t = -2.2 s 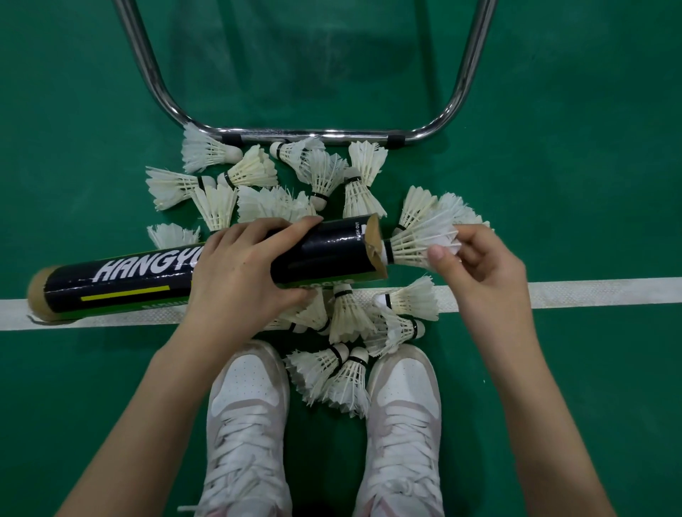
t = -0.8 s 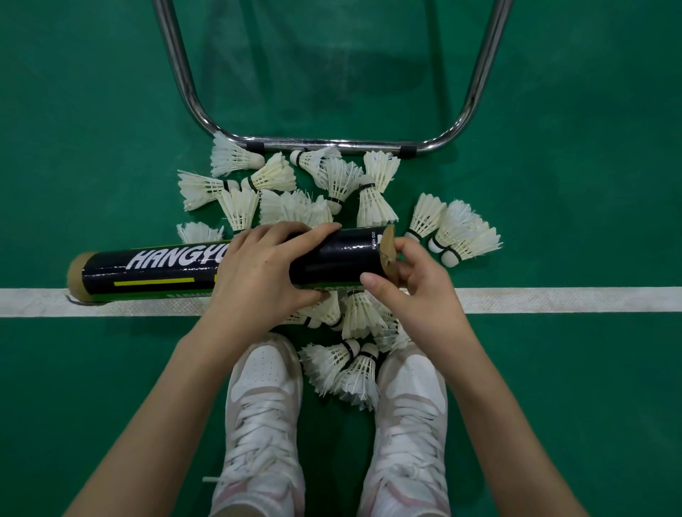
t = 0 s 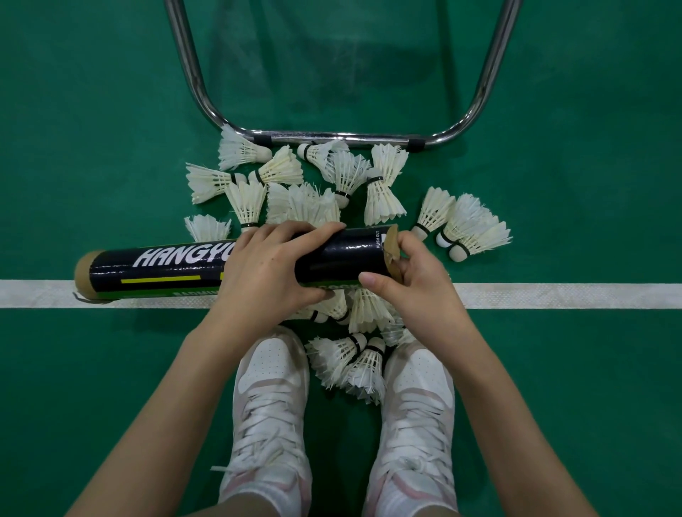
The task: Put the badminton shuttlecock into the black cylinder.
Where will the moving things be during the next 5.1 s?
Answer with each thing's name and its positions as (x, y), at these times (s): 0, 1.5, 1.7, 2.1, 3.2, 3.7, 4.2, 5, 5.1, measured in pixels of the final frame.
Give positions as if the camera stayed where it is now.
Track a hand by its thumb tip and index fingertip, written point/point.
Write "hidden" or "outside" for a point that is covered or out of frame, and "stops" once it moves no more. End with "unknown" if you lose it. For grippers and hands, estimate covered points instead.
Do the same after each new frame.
black shuttlecock tube: (239, 263) (233, 247) (235, 243) (238, 242) (241, 236) (238, 235) (238, 236) (248, 238) (253, 240)
white feather shuttlecock: (382, 199) (382, 199) (386, 186) (416, 194) (394, 198) hidden hidden hidden hidden
left hand: (329, 294)/(335, 220) (325, 268)/(323, 197) (325, 264)/(322, 192) (324, 260)/(320, 191) (331, 258)/(329, 191) (330, 259)/(331, 192) (329, 264)/(331, 193) (332, 268)/(335, 197) (336, 268)/(339, 197)
right hand: (355, 271)/(364, 243) (392, 208)/(385, 219) (381, 199)/(376, 215) (431, 202)/(420, 220) (358, 233)/(380, 216) (359, 242)/(364, 215) (362, 242)/(361, 222) (363, 248)/(362, 213) (371, 247)/(372, 214)

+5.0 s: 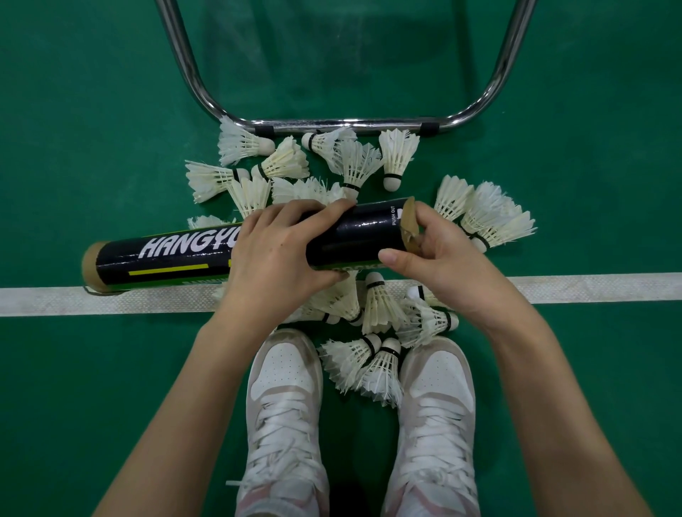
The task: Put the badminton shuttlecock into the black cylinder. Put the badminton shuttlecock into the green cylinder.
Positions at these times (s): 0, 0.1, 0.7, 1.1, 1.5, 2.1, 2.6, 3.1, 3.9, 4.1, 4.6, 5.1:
black shuttlecock tube: (250, 246) (256, 248) (266, 247) (270, 247) (269, 248) (266, 248) (271, 247) (269, 249) (116, 38) hidden hidden hidden
white feather shuttlecock: (482, 205) (482, 205) (482, 205) (482, 205) (486, 202) (493, 208) (447, 222) hidden hidden hidden hidden hidden
left hand: (341, 273)/(342, 197) (345, 273)/(346, 197) (357, 271)/(359, 194) (361, 273)/(364, 196) (361, 274)/(363, 198) (358, 273)/(359, 198) (362, 268)/(357, 194) (359, 272)/(358, 197) (364, 109)/outside unknown
right hand: (374, 255)/(373, 217) (383, 254)/(383, 218) (487, 233)/(495, 217) (477, 212)/(486, 195) (479, 211)/(482, 209) (479, 218)/(488, 220) (380, 251)/(411, 219) (385, 251)/(392, 228) (444, 8)/outside unknown

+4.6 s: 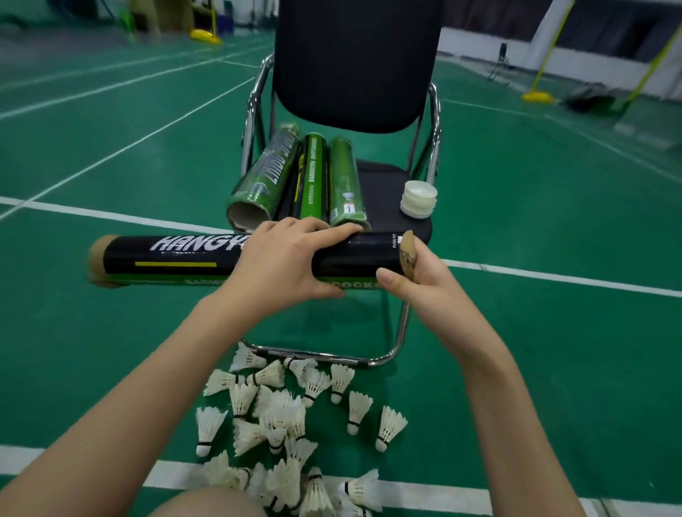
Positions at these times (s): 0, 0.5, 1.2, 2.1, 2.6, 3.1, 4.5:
black shuttlecock tube: (254, 260) (262, 246) (269, 243) (260, 267) (255, 286) (244, 295) (248, 287)
white plastic tube cap: (420, 191) (420, 191) (415, 189) (376, 169) (357, 177) (356, 175) (371, 217)
left hand: (346, 294)/(357, 218) (355, 234)/(341, 168) (357, 230)/(343, 167) (348, 246)/(329, 180) (338, 264)/(314, 197) (339, 266)/(319, 197) (332, 292)/(324, 209)
right hand: (372, 271)/(366, 238) (426, 208)/(428, 195) (419, 197)/(417, 197) (386, 176)/(383, 192) (327, 214)/(337, 149) (320, 233)/(329, 148) (335, 255)/(366, 170)

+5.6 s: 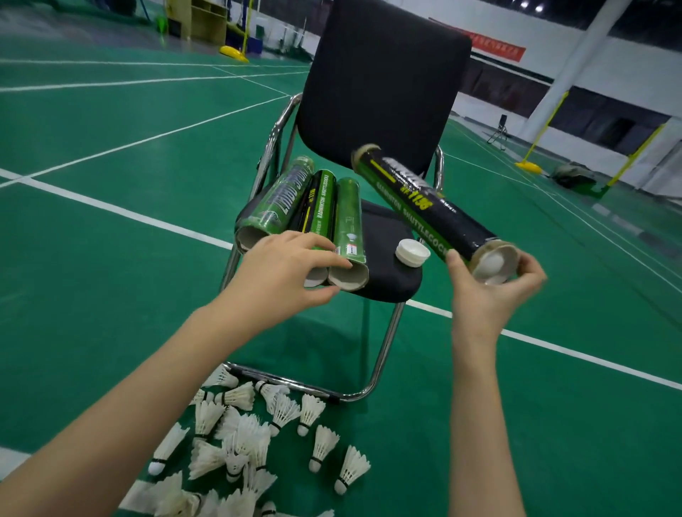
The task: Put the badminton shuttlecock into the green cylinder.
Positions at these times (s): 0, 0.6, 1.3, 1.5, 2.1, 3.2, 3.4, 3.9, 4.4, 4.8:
black shuttlecock tube: (428, 211) (401, 249) (377, 247) (375, 240) stops
green shuttlecock tube with barcode: (348, 229) (348, 229) (348, 229) (348, 229) (348, 229) (344, 229) (343, 231) (371, 239) (350, 244) (286, 293)
white plastic tube cap: (494, 265) (427, 297) (382, 302) stops
left hand: (340, 286)/(349, 262) (335, 297)/(344, 284) (318, 300)/(326, 287) (323, 300)/(331, 283) (314, 314)/(322, 288) (313, 295)/(319, 249) (313, 295)/(318, 249) (319, 300)/(326, 248) (383, 308)/(398, 226) (363, 360)/(396, 299)
right hand: (450, 250)/(510, 251) (395, 289)/(445, 284) (358, 307)/(402, 273) (379, 318)/(422, 301) (352, 363)/(369, 354) (334, 287)/(355, 249) (332, 279)/(355, 246) (370, 279)/(412, 254) (407, 312)/(441, 285) (410, 376)/(415, 329)

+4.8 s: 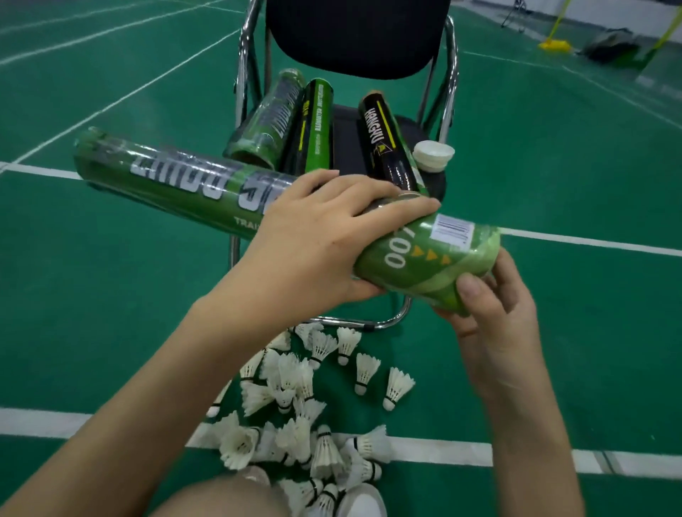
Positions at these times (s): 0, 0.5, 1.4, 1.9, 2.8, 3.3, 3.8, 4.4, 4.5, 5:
green shuttlecock tube with barcode: (288, 215) (263, 316) (260, 369) (248, 384) (252, 387) (251, 388) (249, 392) stops
white feather shuttlecock: (365, 372) (365, 372) (371, 368) (370, 365) (349, 378) hidden hidden hidden hidden hidden
white feather shuttlecock: (397, 388) (397, 388) (397, 388) (397, 388) (397, 388) (397, 388) (397, 388) (397, 388) (392, 386) (378, 369)
left hand: (394, 277)/(424, 195) (338, 351)/(354, 294) (319, 395)/(328, 343) (308, 405)/(315, 354) (309, 408)/(316, 357) (310, 410)/(318, 361) (310, 418)/(317, 367) stops
right hand: (458, 281)/(452, 231) (377, 339)/(378, 309) (367, 368)/(372, 366) (369, 372)/(371, 370) (320, 392)/(340, 380) (323, 396)/(324, 381) (331, 394)/(335, 376) (389, 378)/(402, 358) (389, 384)/(403, 364) (382, 370)/(390, 370)

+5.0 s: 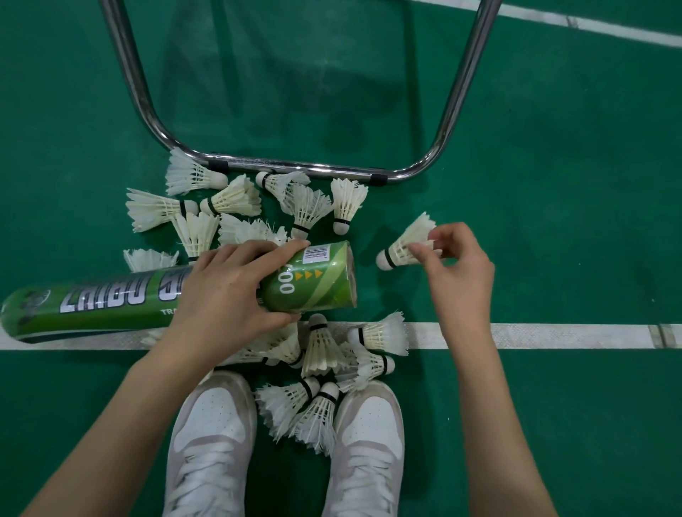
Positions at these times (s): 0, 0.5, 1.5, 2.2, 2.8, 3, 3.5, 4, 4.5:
green shuttlecock tube with barcode: (179, 294) (192, 297) (191, 301) (193, 303) (182, 304) stops
white feather shuttlecock: (382, 335) (382, 335) (382, 335) (382, 335) (382, 335) (384, 331) (382, 317) (372, 294) (355, 308)
left hand: (297, 316)/(299, 238) (302, 321)/(308, 242) (302, 327)/(310, 248) (303, 332)/(312, 257) (294, 332)/(306, 260) stops
right hand: (410, 242)/(426, 243) (369, 276)/(370, 277) (322, 301)/(332, 285) (322, 310)/(322, 272) (391, 339)/(393, 316) (390, 337)/(398, 309) (391, 317)/(394, 311) (383, 301)/(384, 294) (335, 324)/(345, 299)

